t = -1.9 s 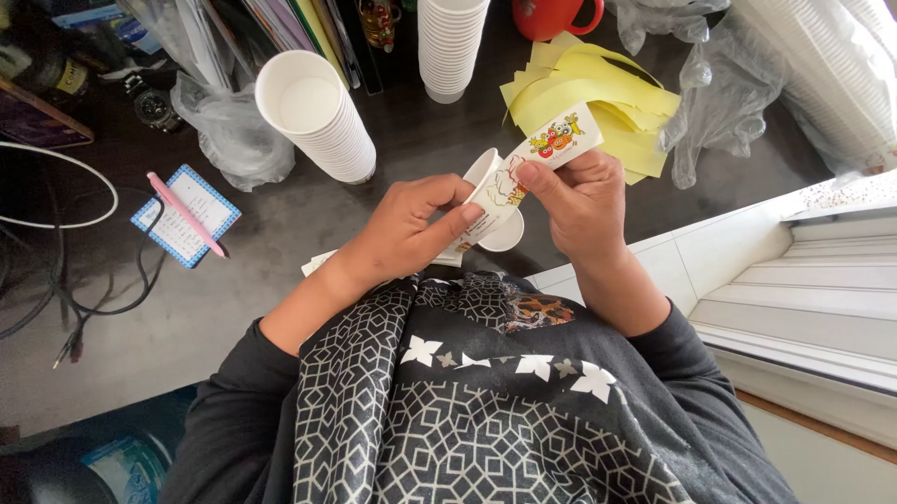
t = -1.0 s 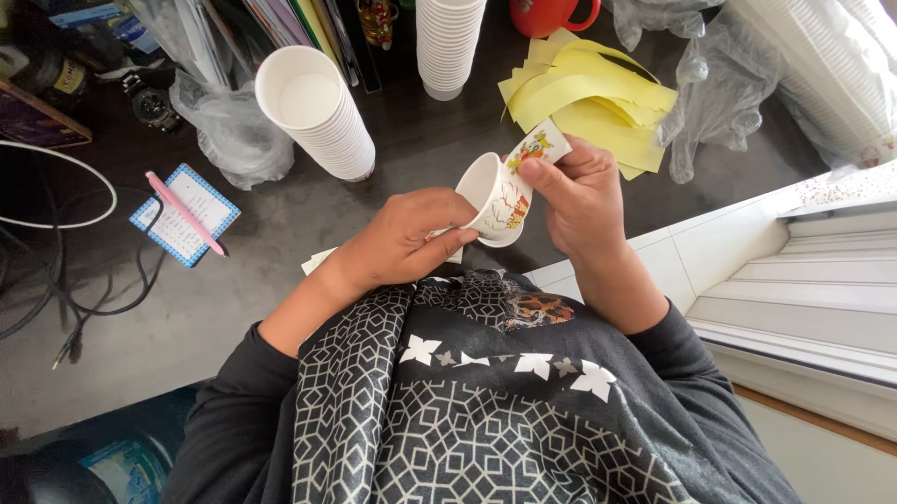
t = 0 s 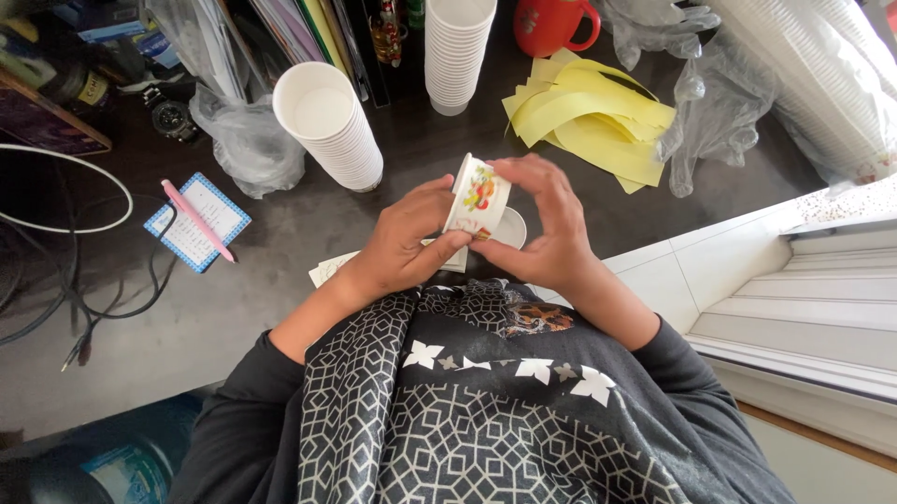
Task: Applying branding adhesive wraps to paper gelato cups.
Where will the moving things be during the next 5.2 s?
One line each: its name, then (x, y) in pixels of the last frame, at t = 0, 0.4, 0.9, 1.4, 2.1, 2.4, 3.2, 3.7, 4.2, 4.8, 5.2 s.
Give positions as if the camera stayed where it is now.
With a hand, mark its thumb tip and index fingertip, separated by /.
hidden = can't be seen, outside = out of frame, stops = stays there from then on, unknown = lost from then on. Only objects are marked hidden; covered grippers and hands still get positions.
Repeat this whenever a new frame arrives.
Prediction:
white paper gelato cup: (478, 199) (467, 189) (473, 188) (466, 194) (471, 202) (472, 204) (276, 62) (308, 93) stops
printed gelato label wrap: (482, 199) (479, 173) (485, 169) (477, 194) (477, 202) (477, 208) (350, 95) hidden hidden hidden hidden
printed gelato label wrap: (334, 269) (334, 269) (334, 269) (334, 269) (334, 269) (334, 269) (334, 269) (343, 258) (417, 212) (352, 202) hidden
left hand: (470, 237)/(470, 233) (461, 217)/(455, 231) (470, 219)/(469, 224) (464, 220)/(463, 235) (488, 229)/(482, 221) (487, 227)/(479, 221) (320, 98)/(328, 95) (338, 124)/(335, 128) (412, 245)/(417, 215) (420, 204)/(413, 199) (457, 205)/(453, 212)
right hand: (465, 246)/(501, 165) (464, 229)/(550, 123) (510, 215)/(507, 111) (458, 239)/(518, 117) (468, 235)/(484, 151) (468, 229)/(471, 174) (423, 259)/(413, 213) (428, 259)/(426, 232) (433, 246)/(434, 217) (466, 191)/(474, 186) (453, 204)/(469, 204)

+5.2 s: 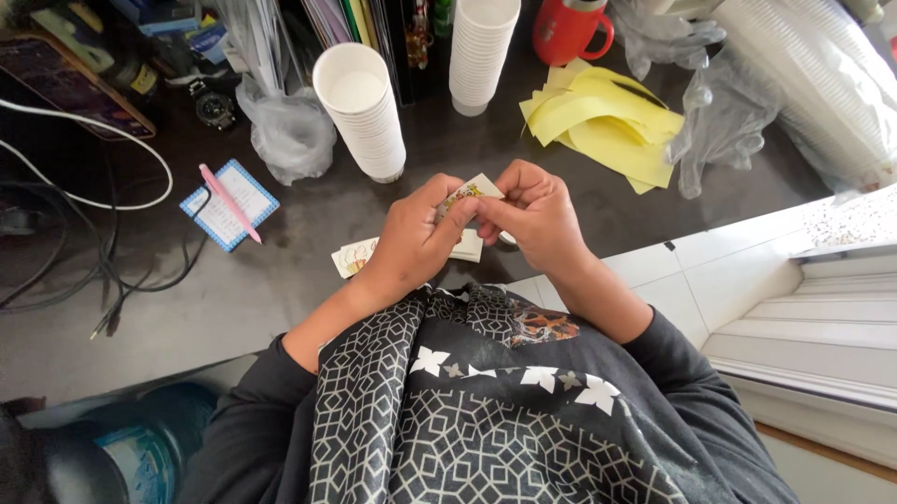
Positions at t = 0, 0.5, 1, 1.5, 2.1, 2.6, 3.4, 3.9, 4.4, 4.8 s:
printed gelato label wrap: (465, 196) (470, 206) (474, 212) (509, 209) (546, 208) (555, 216) (525, 212) (475, 286) (503, 184) (556, 224)
yellow label backing strip: hidden hidden hidden hidden hidden hidden hidden hidden (561, 125) (609, 113)
left hand: (480, 202)/(474, 208) (468, 202)/(471, 209) (483, 205)/(477, 226) (497, 218)/(485, 225) (514, 216)/(502, 227) (522, 226)/(505, 233) (511, 219)/(502, 229) (504, 262)/(508, 256) (418, 252)/(401, 244) (462, 236)/(444, 240)
right hand: (473, 202)/(489, 203) (501, 204)/(493, 201) (495, 219)/(494, 213) (501, 222)/(499, 222) (517, 226)/(517, 225) (521, 232)/(518, 232) (520, 230)/(519, 231) (509, 260)/(513, 260) (617, 124)/(622, 123) (684, 133)/(693, 122)

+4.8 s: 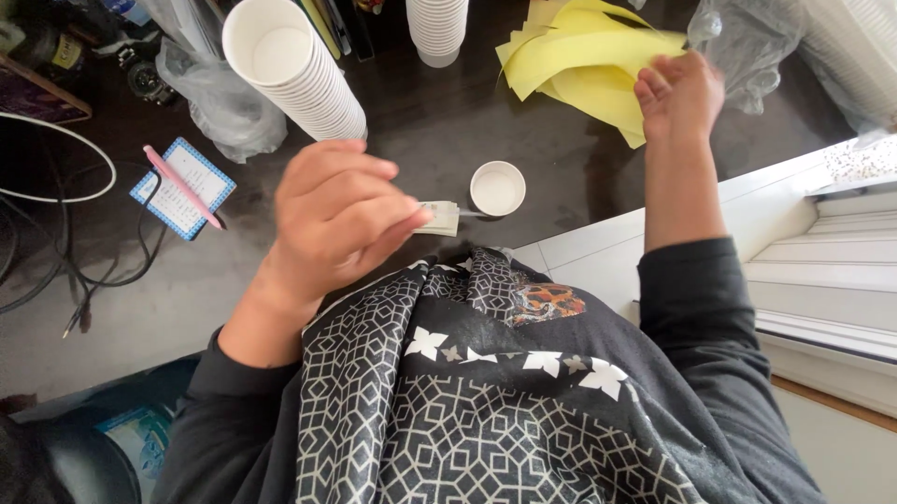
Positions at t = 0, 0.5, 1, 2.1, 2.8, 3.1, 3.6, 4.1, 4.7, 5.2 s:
white paper gelato cup: (498, 189) (498, 189) (472, 147) (410, 174) (417, 174) (418, 173) (430, 186) (434, 193) (450, 207) (444, 199)
printed gelato label wrap: (448, 213) (608, 138) (615, 124) (476, 142) (477, 144) (479, 145) (493, 165) (493, 176) (497, 204) (480, 193)
left hand: (428, 203)/(407, 209) (525, 200)/(527, 114) (463, 169)/(457, 183) (436, 194)/(453, 193) (443, 194)/(456, 192) (444, 195)/(454, 200) (455, 213)/(457, 216) (457, 234)/(453, 232) (449, 245)/(462, 243) (441, 225)/(456, 221)
right hand: (678, 67)/(689, 54) (622, 134)/(633, 132) (627, 132)/(636, 110) (464, 142)/(481, 152) (465, 143)/(483, 158) (468, 141)/(490, 168) (520, 116)/(532, 146) (511, 132)/(521, 149) (491, 164)/(491, 167) (469, 252)/(476, 133)

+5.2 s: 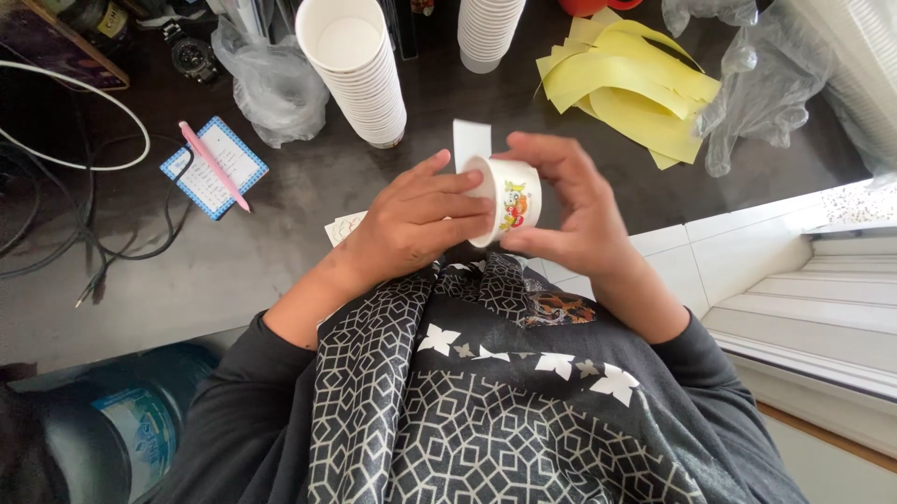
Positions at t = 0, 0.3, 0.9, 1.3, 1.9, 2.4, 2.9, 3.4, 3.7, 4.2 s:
white paper gelato cup: (503, 200) (494, 181) (473, 180) (477, 191) (472, 192) (337, 8) (309, 7) outside stops
printed gelato label wrap: (516, 200) (500, 169) (482, 156) (483, 178) (475, 193) (389, 25) hidden hidden hidden hidden
red round stool: hidden hidden hidden hidden hidden hidden hidden hidden (329, 445) (336, 469)
left hand: (476, 227)/(488, 225) (486, 231)/(488, 212) (482, 215)/(492, 182) (484, 223)/(494, 198) (487, 200)/(474, 201) (362, 71)/(354, 79) (321, 61)/(325, 48) (267, 209)/(210, 163) (314, 406)/(278, 395) (287, 499)/outside
right hand: (500, 257)/(517, 141) (470, 221)/(522, 131) (530, 236)/(587, 81) (532, 227)/(544, 89) (453, 278)/(500, 144) (494, 258)/(589, 146) (468, 211)/(510, 156) (425, 219)/(422, 185) (422, 213)/(411, 191) (422, 229)/(403, 177)

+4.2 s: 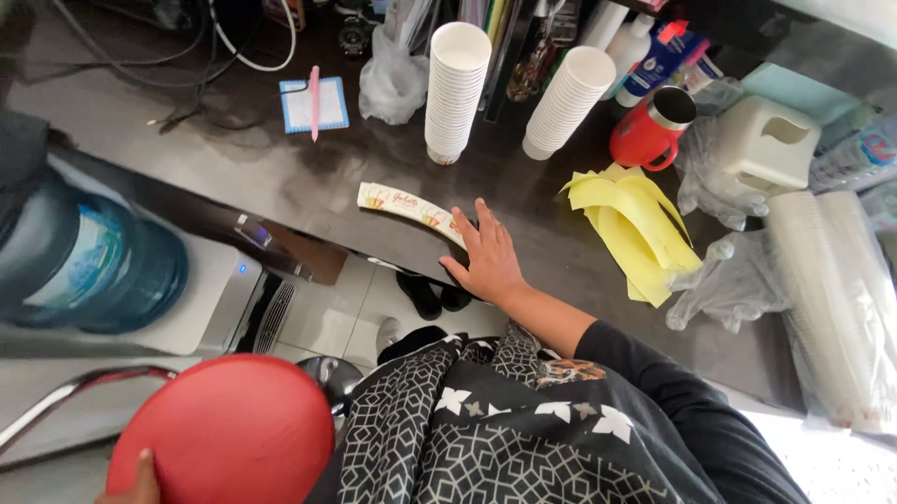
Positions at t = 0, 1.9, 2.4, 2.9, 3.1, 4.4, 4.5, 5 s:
right hand: (447, 258)/(459, 210) (555, 323)/(535, 254) (565, 324)/(537, 267) (520, 313)/(552, 262) (482, 256)/(520, 210) (467, 223)/(468, 211) stops

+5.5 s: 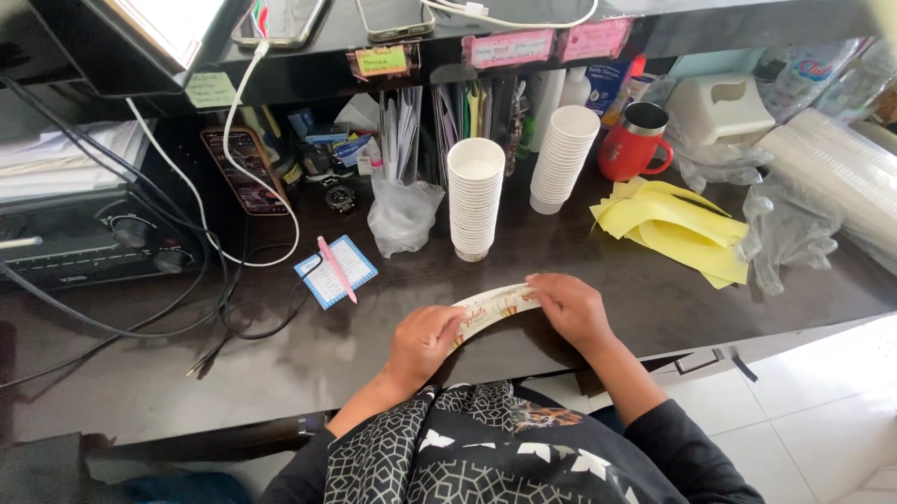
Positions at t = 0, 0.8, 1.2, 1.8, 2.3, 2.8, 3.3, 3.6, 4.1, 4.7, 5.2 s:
printed gelato label wrap: (492, 304) (509, 304) (524, 292) (522, 298) (517, 298) (522, 299) (522, 306) (515, 296) (521, 286) (531, 287) (548, 291)
left hand: (462, 317)/(467, 310) (502, 310)/(501, 306) (520, 307)/(515, 297) (521, 303)/(519, 280) (515, 307)/(512, 267) (516, 281)/(526, 259) (521, 283)/(528, 260) (531, 278)/(531, 267) (531, 267)/(534, 283) (547, 277)/(536, 283) (549, 284)/(538, 286)
right hand: (535, 290)/(530, 282) (537, 284)/(557, 243) (533, 290)/(569, 238) (535, 290)/(571, 237) (527, 299)/(571, 239) (508, 297)/(541, 251) (510, 307)/(536, 257) (526, 293)/(524, 284) (543, 287)/(545, 284) (555, 296)/(554, 292) (560, 294)/(558, 293)

